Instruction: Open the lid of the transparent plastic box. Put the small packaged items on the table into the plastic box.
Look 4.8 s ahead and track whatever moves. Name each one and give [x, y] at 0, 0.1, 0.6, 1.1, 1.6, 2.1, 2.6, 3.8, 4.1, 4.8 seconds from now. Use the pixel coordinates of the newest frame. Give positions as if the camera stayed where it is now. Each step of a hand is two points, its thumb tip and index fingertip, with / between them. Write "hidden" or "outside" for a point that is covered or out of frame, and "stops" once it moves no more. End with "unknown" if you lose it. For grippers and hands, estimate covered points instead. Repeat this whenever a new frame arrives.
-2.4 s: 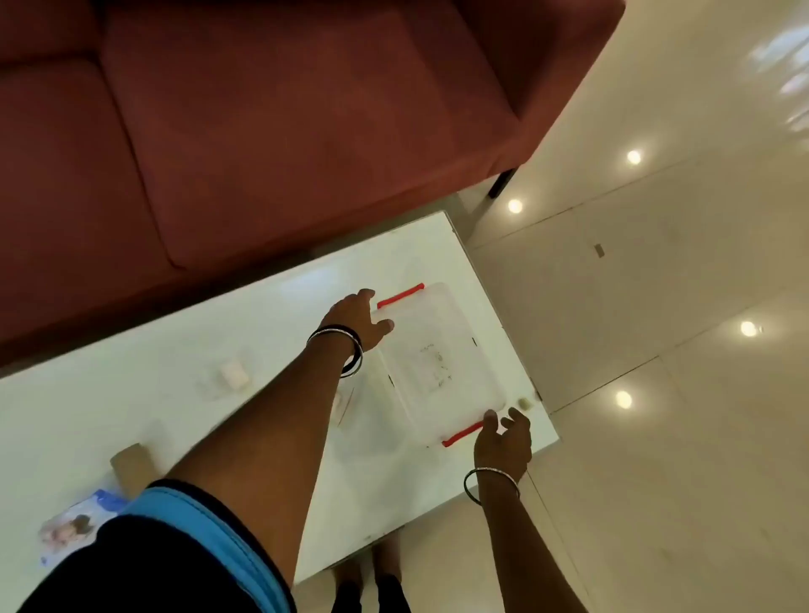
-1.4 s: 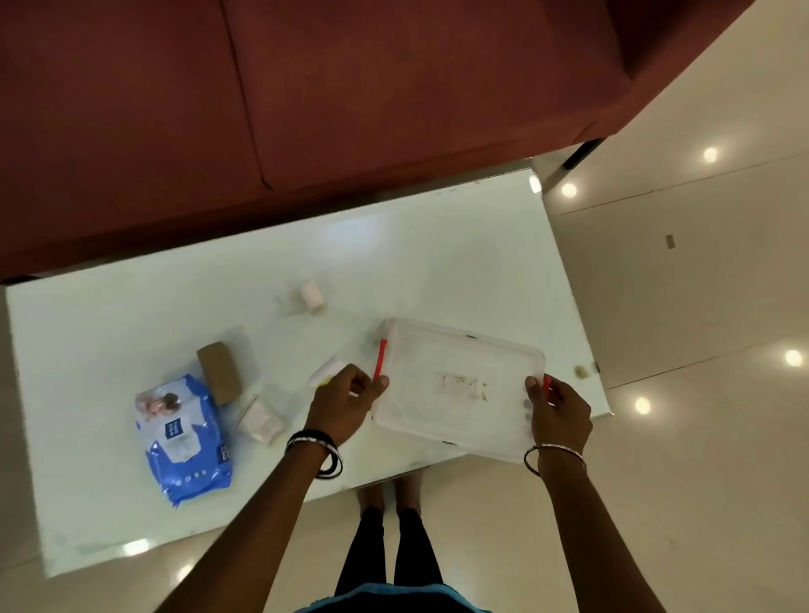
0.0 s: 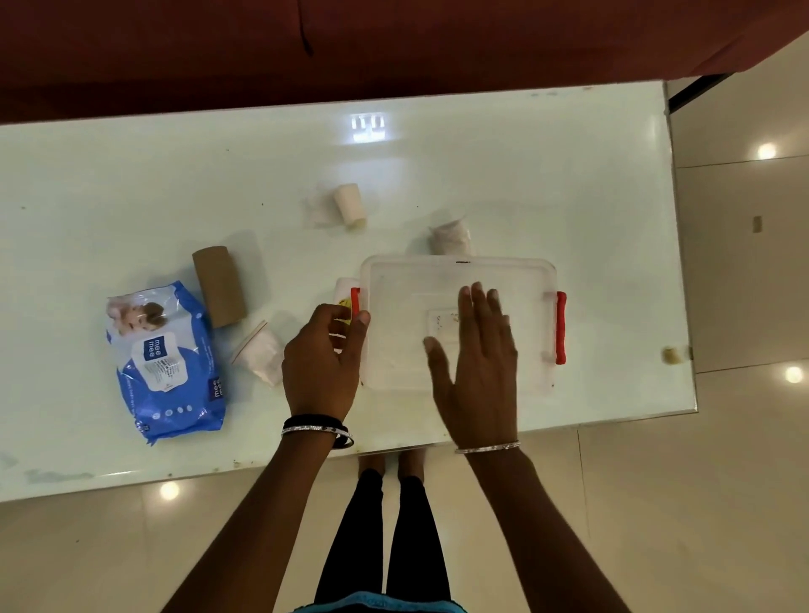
clear plastic lid: [458, 324] [458, 323] [460, 325] [456, 325] [452, 323] [458, 326] [462, 326] [665, 296] [627, 284] [583, 271]
left hand: [361, 309]/[348, 311] [359, 308]/[348, 311] [339, 311]/[344, 317] [454, 364]/[428, 304] [457, 366]/[432, 308] [363, 334]/[370, 314] [347, 339]/[352, 335] [341, 333]/[348, 325] unknown
right hand: [434, 336]/[470, 290] [418, 343]/[461, 294] [414, 343]/[461, 297] [564, 333]/[578, 319] [571, 328]/[547, 346] [453, 313]/[459, 289] [352, 341]/[357, 293] [769, 295]/[790, 250] unknown

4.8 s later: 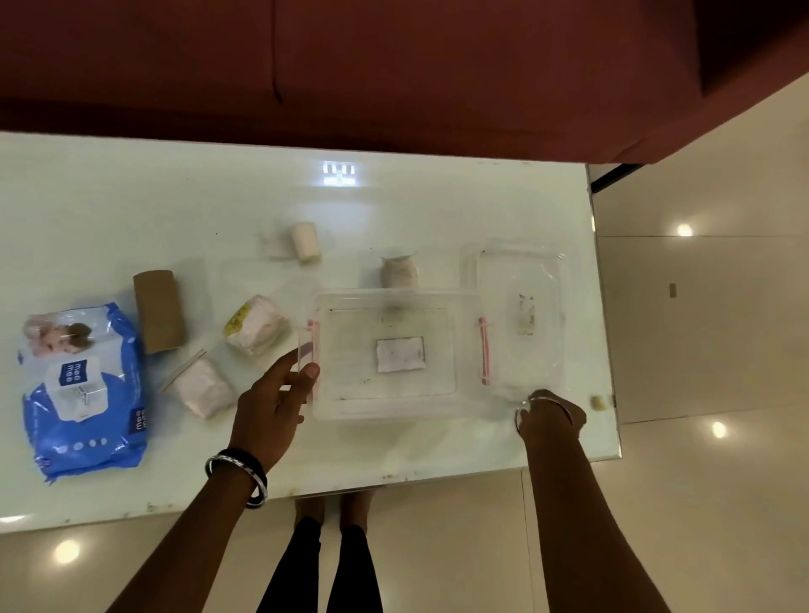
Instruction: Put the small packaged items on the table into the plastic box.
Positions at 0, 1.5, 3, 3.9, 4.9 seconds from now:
white packet with yellow label: [255, 325] [258, 323] [406, 350] [380, 339] [380, 339]
small zip bag of cotton: [399, 273] [379, 288] [341, 335] stops
small zip bag of cotton: [201, 386] [201, 386] [201, 386] [201, 386] [184, 361]
left hand: [313, 366]/[311, 341] [276, 320]/[254, 316] [338, 364]/[330, 343] [245, 369]/[246, 366] [189, 361]/[160, 349]
right hand: [538, 397]/[550, 395] [366, 285]/[391, 287] [391, 345]/[425, 331] [383, 330]/[397, 320] [298, 228]/[303, 212]

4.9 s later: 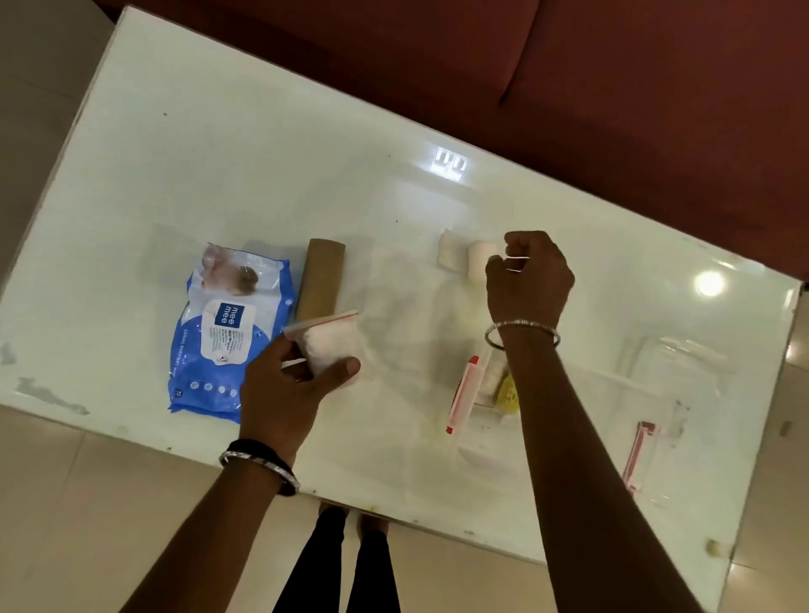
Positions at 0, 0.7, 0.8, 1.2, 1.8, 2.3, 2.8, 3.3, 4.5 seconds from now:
white gauze roll: [482, 262] [496, 258] [518, 288] [608, 441] [566, 417] [553, 394] stops
small zip bag of cotton: [330, 344] [356, 307] [366, 312] [435, 352] [462, 400] [470, 409] [490, 417] [573, 468] [586, 405]
left hand: [358, 360]/[326, 331] [376, 321]/[357, 296] [387, 328]/[368, 299] [460, 372]/[437, 338] [487, 425]/[465, 386] [496, 434]/[472, 394] [512, 443]/[491, 401] [549, 485]/[560, 440] [484, 428]/[480, 369]
right hand: [499, 255]/[507, 238] [471, 258]/[488, 266] [498, 285]/[504, 290] [600, 435]/[595, 417] [551, 401]/[567, 408] [544, 405]/[565, 393] [576, 413]/[583, 406] [567, 465]/[574, 452] [592, 417]/[591, 414]

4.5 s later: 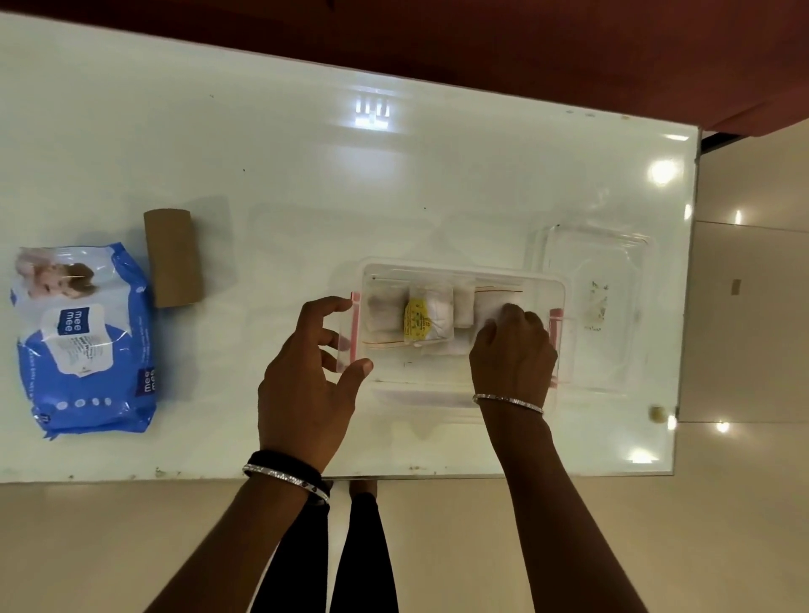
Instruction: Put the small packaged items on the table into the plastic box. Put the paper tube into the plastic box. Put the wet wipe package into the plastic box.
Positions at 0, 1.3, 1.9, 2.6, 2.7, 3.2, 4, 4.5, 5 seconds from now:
blue wet wipe package: [85, 339] [85, 339] [85, 339] [85, 339] [85, 339] [85, 339] [90, 342] [128, 369] [277, 364]
brown paper tube: [173, 258] [172, 264] [406, 302] [395, 363] [393, 364] [402, 377] stops
left hand: [374, 361]/[347, 301] [189, 343]/[184, 327] [208, 351]/[216, 332] [358, 384]/[346, 363] [359, 384]/[345, 360] [274, 372]/[277, 363] [71, 408]/[79, 411] [57, 425]/[51, 435] [157, 357]/[159, 369]
right hand: [502, 321]/[505, 319] [146, 270]/[187, 227] [379, 321]/[431, 281] [412, 368]/[396, 343] [412, 367]/[396, 343] [389, 319]/[377, 304] [89, 312]/[109, 236] [158, 383]/[192, 343] [332, 396]/[356, 366]

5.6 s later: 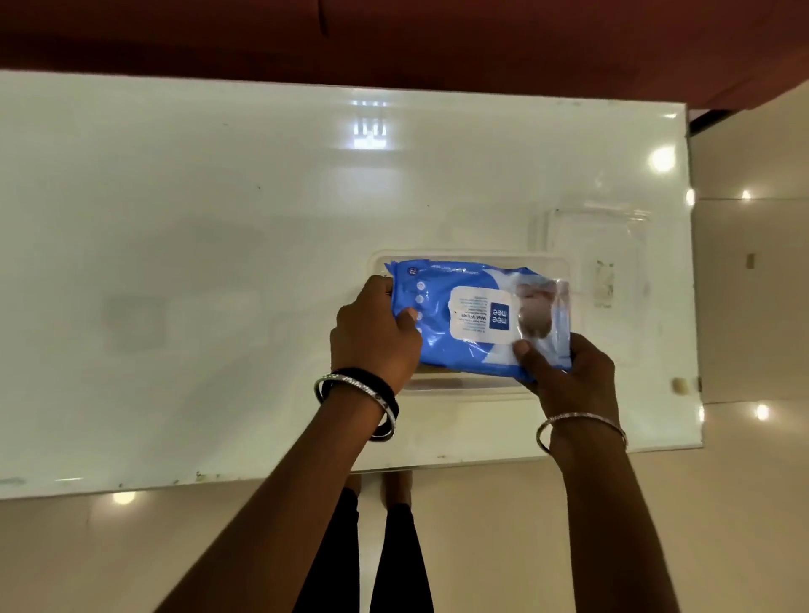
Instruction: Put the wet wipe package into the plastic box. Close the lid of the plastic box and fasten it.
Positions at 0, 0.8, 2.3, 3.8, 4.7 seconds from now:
clear plastic lid: [602, 284] [602, 284] [602, 284] [456, 331] [464, 323]
blue wet wipe package: [478, 319] [443, 319] [443, 325] [443, 325] [449, 317]
left hand: [407, 305]/[398, 289] [434, 355]/[418, 298] [584, 209]/[581, 180] [349, 326]/[334, 286] [366, 318]/[369, 299]
right hand: [514, 342]/[529, 342] [487, 329]/[508, 327] [601, 377]/[633, 376] [555, 328]/[581, 294] [552, 319]/[559, 298]

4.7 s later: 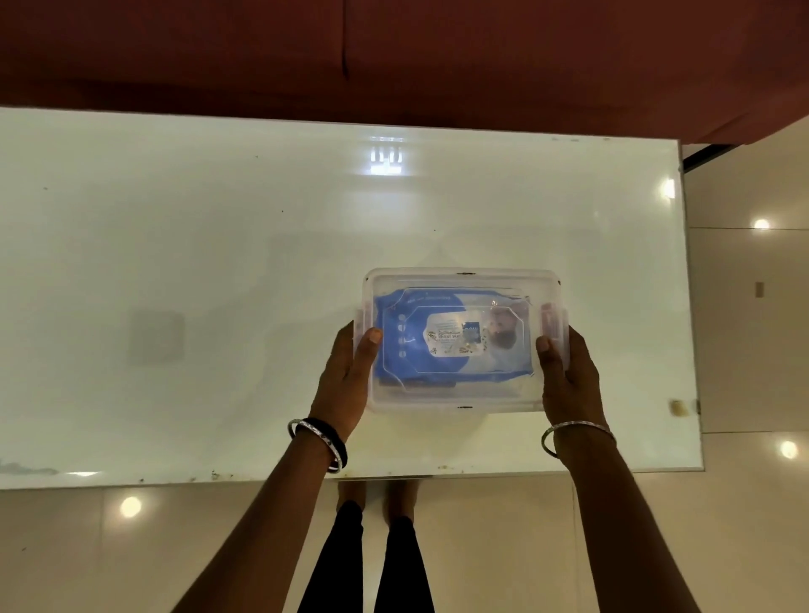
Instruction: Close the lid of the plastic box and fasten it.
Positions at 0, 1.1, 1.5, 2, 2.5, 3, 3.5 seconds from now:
clear plastic box with red latches: [463, 343] [462, 342] [460, 342] [461, 341] [427, 331] [352, 284] [352, 285]
clear plastic lid: [464, 339] [463, 339] [462, 340] [464, 338] [427, 327] [350, 280] [349, 280]
blue wet wipe package: [453, 335] [450, 334] [447, 335] [448, 336] [421, 327] [360, 289] [362, 292]
left hand: [373, 332]/[376, 314] [373, 331]/[352, 311] [373, 332]/[346, 309] [374, 333]/[348, 309] [331, 323]/[310, 299] [249, 273]/[228, 253] [249, 275]/[231, 250]
right hand: [546, 338]/[554, 319] [541, 340]/[556, 322] [528, 341]/[540, 344] [547, 335]/[566, 325] [514, 323]/[537, 307] [434, 275]/[458, 264] [429, 279]/[455, 268]

